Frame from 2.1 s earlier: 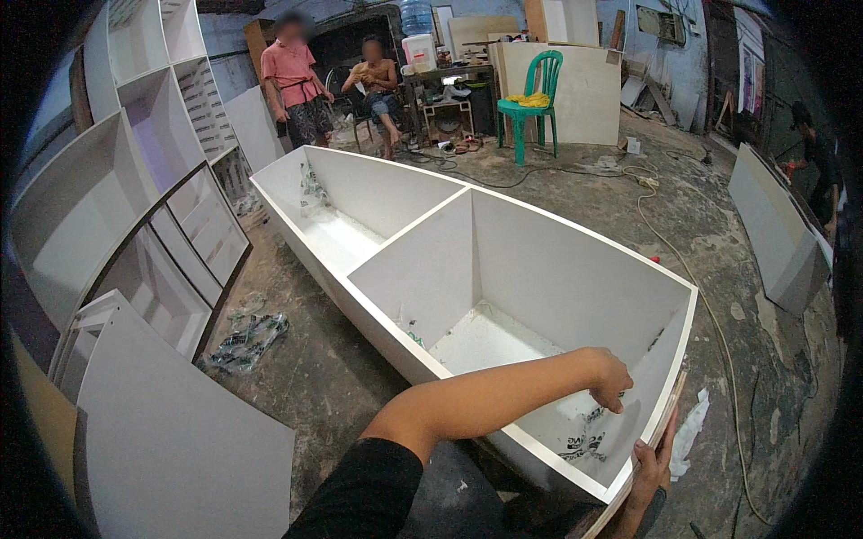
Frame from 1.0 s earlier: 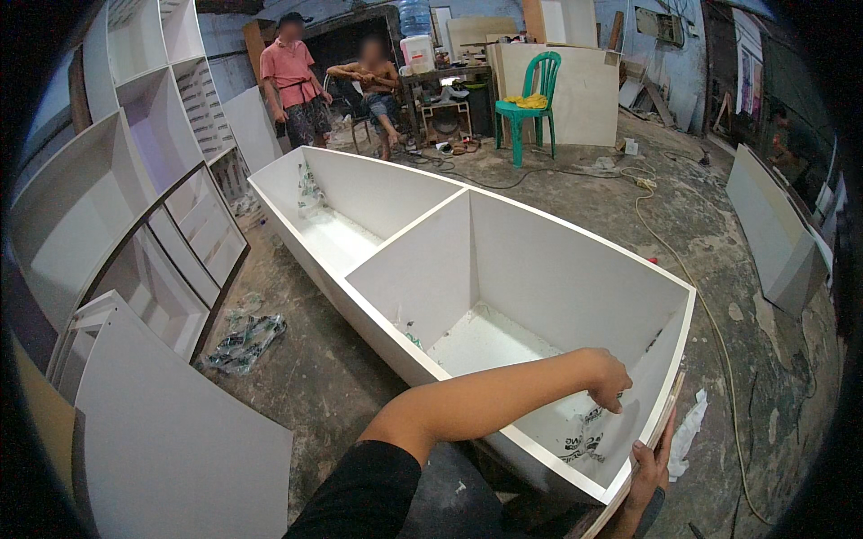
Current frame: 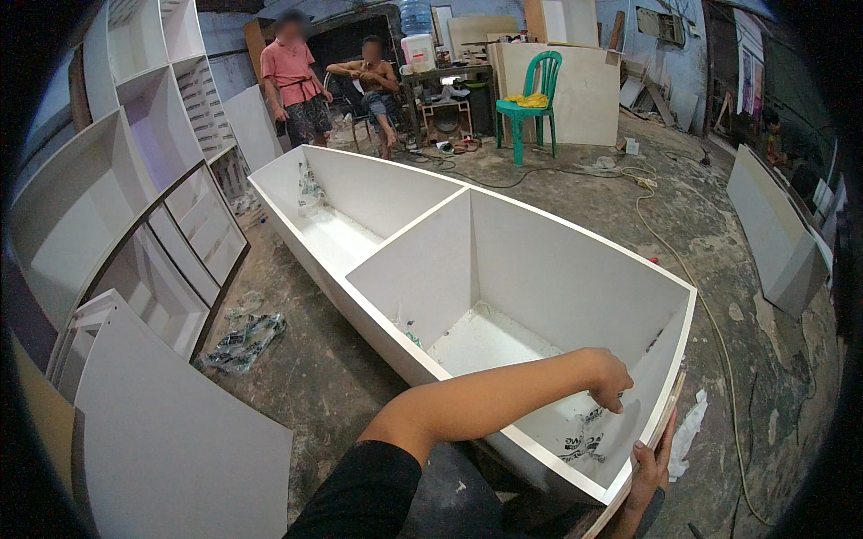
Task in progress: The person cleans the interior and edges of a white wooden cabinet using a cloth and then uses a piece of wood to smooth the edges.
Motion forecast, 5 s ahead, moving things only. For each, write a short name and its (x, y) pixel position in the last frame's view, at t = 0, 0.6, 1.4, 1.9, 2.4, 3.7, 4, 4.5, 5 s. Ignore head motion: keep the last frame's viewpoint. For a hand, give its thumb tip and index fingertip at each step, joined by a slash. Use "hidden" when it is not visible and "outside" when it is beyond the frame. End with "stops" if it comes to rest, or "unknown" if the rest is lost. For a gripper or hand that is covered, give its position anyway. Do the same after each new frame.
left hand: (615, 413)/(618, 390) (615, 413)/(620, 390) (614, 413)/(618, 390) (614, 413)/(617, 391) (628, 409)/(650, 374) (647, 415)/(666, 352) (646, 409)/(659, 352) (647, 412)/(667, 353) (650, 411)/(669, 350)

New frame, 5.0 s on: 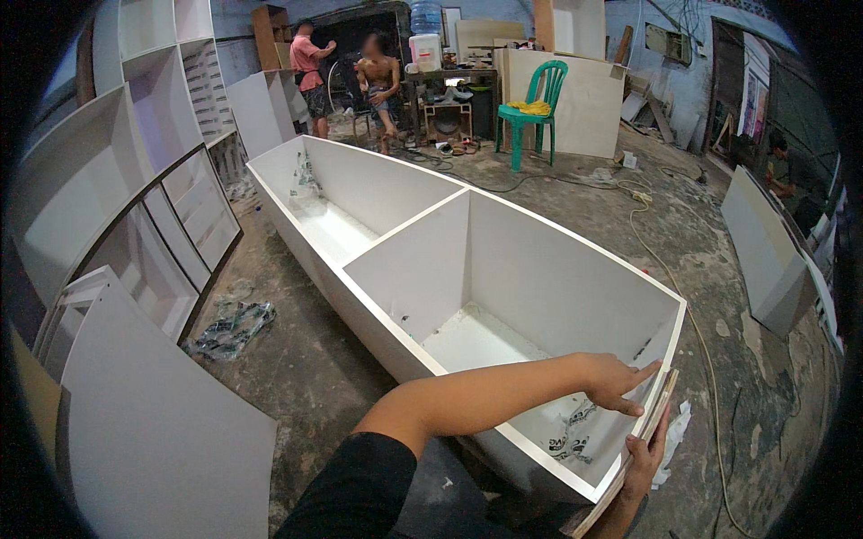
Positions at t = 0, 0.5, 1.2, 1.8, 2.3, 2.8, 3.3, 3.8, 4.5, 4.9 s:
wooden sanding block with red sandpaper: (635, 454) (633, 455) (647, 427) (622, 437) (674, 344) (661, 367) (652, 390) (632, 420) (698, 327) (641, 474)
left hand: (635, 416)/(655, 358) (632, 416)/(654, 357) (627, 419)/(647, 360) (593, 430)/(642, 353) (597, 432)/(653, 354) (588, 443)/(642, 359) (588, 451)/(638, 375) (584, 456)/(638, 366) (600, 453)/(652, 377) (626, 420)/(643, 363)
right hand: (633, 441)/(665, 402) (630, 442)/(664, 401) (641, 421)/(672, 377) (620, 422)/(657, 384) (675, 322)/(687, 302) (659, 345)/(677, 322) (657, 363)/(674, 337) (644, 393)/(663, 364) (697, 314)/(708, 299) (670, 452)/(676, 445)

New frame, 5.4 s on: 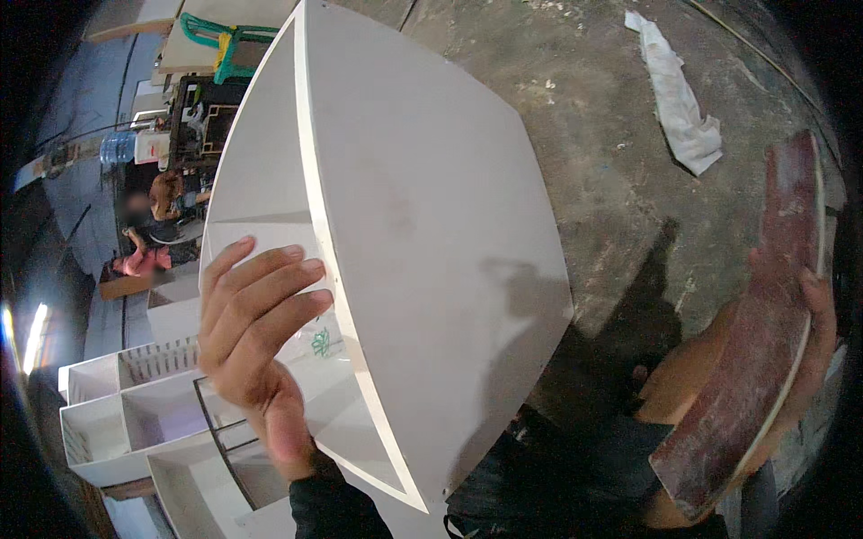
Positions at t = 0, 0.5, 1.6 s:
wooden sanding block with red sandpaper: (762, 337) (758, 370) (687, 268)
left hand: (311, 489)/(313, 300) (377, 508)/(365, 355) (388, 509)/(398, 445)
right hand: (757, 290)/(768, 224) (747, 302)/(764, 244) (695, 215)/(703, 167)

